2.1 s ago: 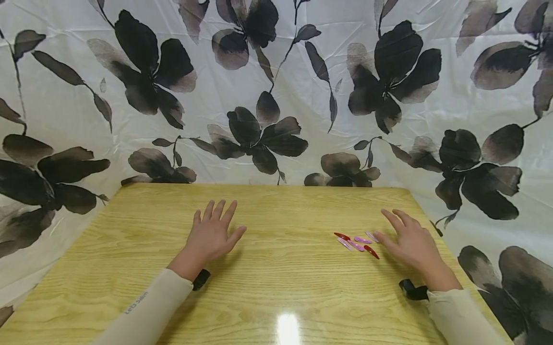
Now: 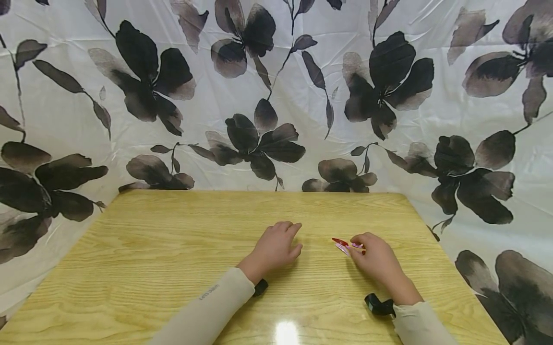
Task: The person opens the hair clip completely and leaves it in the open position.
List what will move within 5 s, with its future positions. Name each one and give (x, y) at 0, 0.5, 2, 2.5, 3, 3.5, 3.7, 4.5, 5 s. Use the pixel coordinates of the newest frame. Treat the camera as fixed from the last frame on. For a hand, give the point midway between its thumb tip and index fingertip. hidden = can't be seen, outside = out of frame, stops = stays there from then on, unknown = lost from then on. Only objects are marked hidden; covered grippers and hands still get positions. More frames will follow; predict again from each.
light pink snap hair clip: (342, 249) (342, 249) (342, 249) (342, 249) (343, 249) (342, 249) (341, 249) (333, 248) (322, 249)
left hand: (292, 233) (304, 236) (327, 244) (327, 246) (328, 247) (327, 246) (327, 246) (319, 243) (309, 245)
right hand: (341, 244) (338, 245) (337, 250) (338, 251) (338, 251) (338, 253) (338, 253) (328, 246) (318, 247)

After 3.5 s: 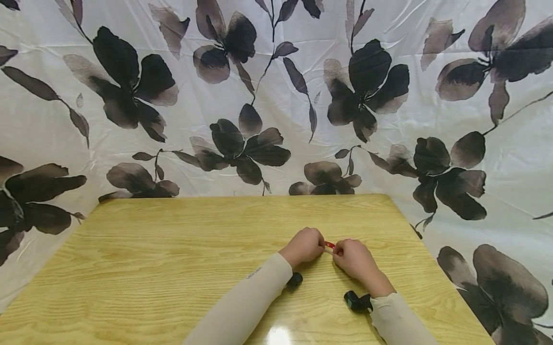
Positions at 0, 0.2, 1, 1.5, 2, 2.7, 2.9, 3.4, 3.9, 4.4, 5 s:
light pink snap hair clip: (328, 250) (328, 250) (320, 250) (309, 251) (298, 248) (287, 244) (281, 243) (270, 245) stops
left hand: (314, 249) (314, 248) (306, 246) (296, 248) (285, 248) (274, 243) (269, 241) (258, 243) stops
right hand: (325, 254) (325, 254) (315, 248) (305, 250) (294, 249) (283, 244) (279, 244) (269, 244) stops

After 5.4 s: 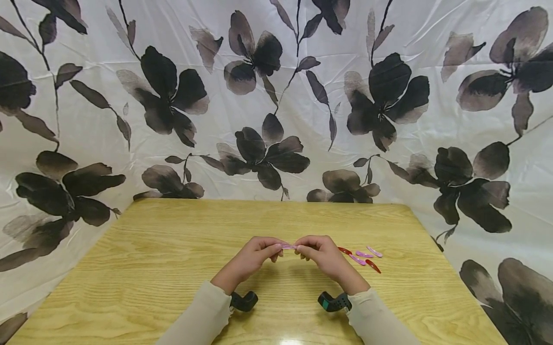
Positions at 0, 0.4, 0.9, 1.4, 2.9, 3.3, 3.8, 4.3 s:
light pink snap hair clip: (289, 246) (290, 248) (291, 249) (292, 249) (278, 247) (273, 248) (271, 252) (269, 255)
left hand: (277, 245) (278, 246) (280, 248) (279, 247) (267, 241) (262, 243) (258, 250) (257, 253)
right hand: (287, 246) (288, 247) (289, 247) (288, 247) (276, 246) (271, 248) (269, 251) (267, 254)

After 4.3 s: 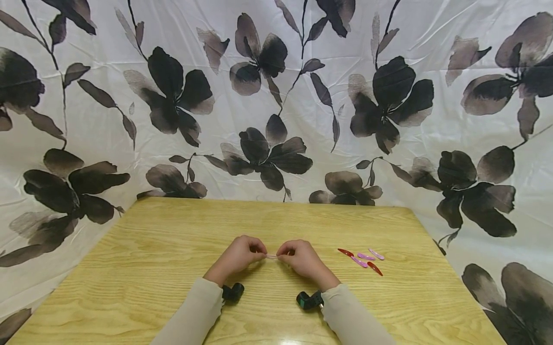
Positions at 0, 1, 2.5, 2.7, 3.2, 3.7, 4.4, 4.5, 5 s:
left hand: (259, 253) (259, 258) (259, 256) (261, 253) (276, 250) (286, 250) (303, 252) (306, 253) (314, 255)
right hand: (269, 255) (269, 260) (271, 259) (275, 256) (291, 253) (298, 253) (315, 254) (317, 255) (330, 253)

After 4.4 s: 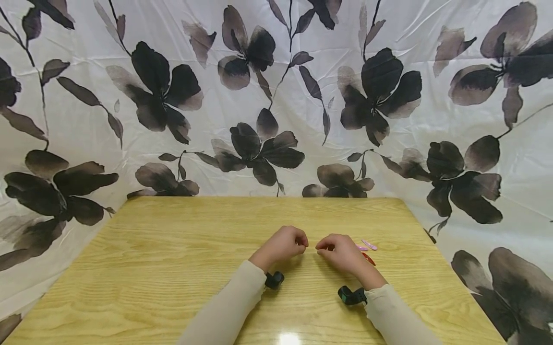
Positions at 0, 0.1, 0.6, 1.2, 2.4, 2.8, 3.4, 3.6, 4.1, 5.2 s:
bright pink snap hair clip: (353, 253) (353, 253) (353, 253) (353, 253) (353, 253) (353, 253) (353, 252) (353, 252) (351, 253) (338, 243)
left hand: (296, 246) (299, 247) (308, 249) (321, 251) (334, 247) (337, 246) (339, 247) (340, 247) (338, 249) (321, 241)
right hand: (308, 248) (311, 249) (323, 247) (335, 247) (347, 250) (347, 251) (347, 253) (347, 253) (346, 254) (333, 244)

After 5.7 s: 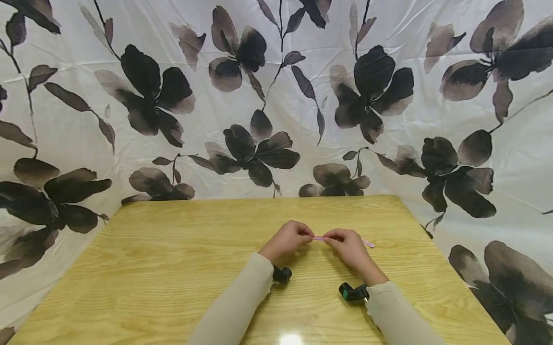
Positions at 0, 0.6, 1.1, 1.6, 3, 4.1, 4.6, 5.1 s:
bright pink snap hair clip: (318, 239) (301, 237) (292, 240) (286, 241) (285, 245) stops
left hand: (305, 237) (289, 236) (279, 239) (273, 241) (272, 245) stops
right hand: (314, 237) (298, 235) (289, 238) (284, 239) (283, 243) stops

